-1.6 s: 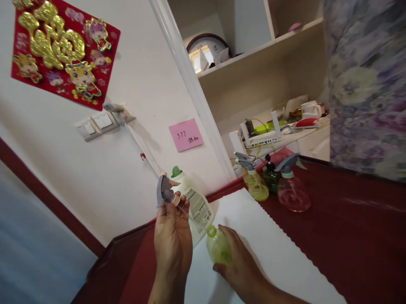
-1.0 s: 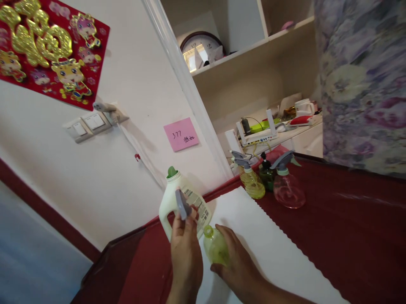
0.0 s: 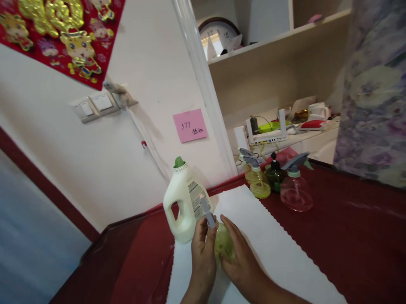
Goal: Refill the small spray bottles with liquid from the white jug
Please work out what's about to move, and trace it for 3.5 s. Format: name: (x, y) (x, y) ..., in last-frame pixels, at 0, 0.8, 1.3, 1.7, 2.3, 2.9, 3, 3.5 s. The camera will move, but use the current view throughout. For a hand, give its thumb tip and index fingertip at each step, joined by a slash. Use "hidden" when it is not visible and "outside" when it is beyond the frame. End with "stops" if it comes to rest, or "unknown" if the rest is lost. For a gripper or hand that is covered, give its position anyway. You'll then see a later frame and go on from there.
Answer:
grey trigger spray head: (208, 213) (208, 220) (206, 222) (208, 217) (207, 219) (207, 214) stops
small yellow-green bottle: (223, 241) (219, 256) (220, 255) (221, 252) (223, 251) (226, 251) stops
right hand: (224, 257)/(223, 220) (214, 222)/(199, 213) (207, 224)/(208, 221) (207, 223)/(210, 215) (208, 221)/(210, 211) stops

